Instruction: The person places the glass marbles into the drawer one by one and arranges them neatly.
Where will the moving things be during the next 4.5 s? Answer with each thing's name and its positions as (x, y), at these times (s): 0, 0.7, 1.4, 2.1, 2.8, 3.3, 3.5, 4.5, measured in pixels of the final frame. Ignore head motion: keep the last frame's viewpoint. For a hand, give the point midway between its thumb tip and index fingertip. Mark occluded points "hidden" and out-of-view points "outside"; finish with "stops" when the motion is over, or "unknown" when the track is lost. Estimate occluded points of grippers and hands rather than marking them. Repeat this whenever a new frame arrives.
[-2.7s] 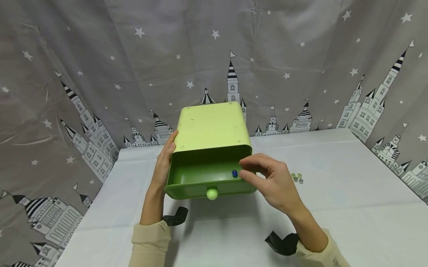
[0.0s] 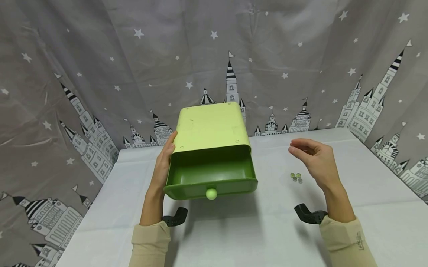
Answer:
right hand: (281, 146) (284, 157) (284, 168) (282, 173) stops

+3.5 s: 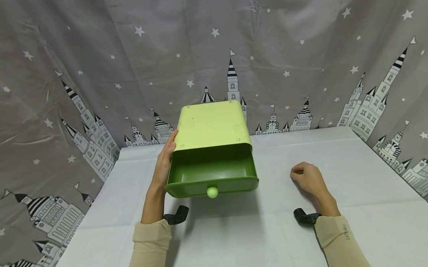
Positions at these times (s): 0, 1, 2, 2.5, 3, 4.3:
green glass marble: hidden hidden hidden (290, 163) (291, 154) (259, 155)
right hand: (283, 172) (283, 171) (284, 169) (282, 162) (282, 154) (250, 157)

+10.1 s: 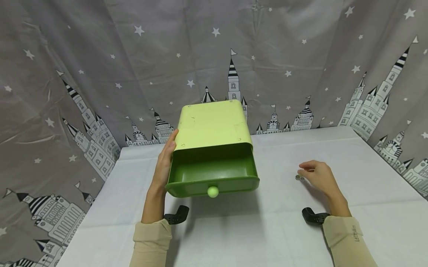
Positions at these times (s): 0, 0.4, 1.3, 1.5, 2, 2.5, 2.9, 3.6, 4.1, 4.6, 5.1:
green glass marble: hidden hidden hidden hidden hidden hidden hidden hidden hidden (292, 152) (277, 151)
right hand: (291, 168) (292, 171) (291, 173) (291, 173) (291, 173) (291, 173) (291, 172) (289, 167) (287, 159) (282, 151) (268, 153)

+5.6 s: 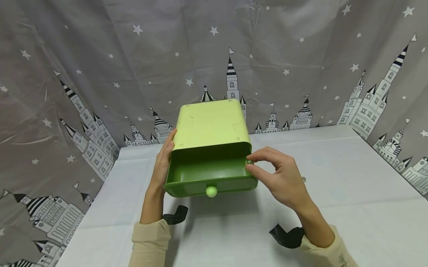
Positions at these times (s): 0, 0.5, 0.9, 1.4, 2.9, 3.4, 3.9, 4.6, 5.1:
right hand: (240, 164) (235, 166) (235, 167) (235, 165) (238, 164) (255, 153) (275, 148) (277, 162) (281, 170)

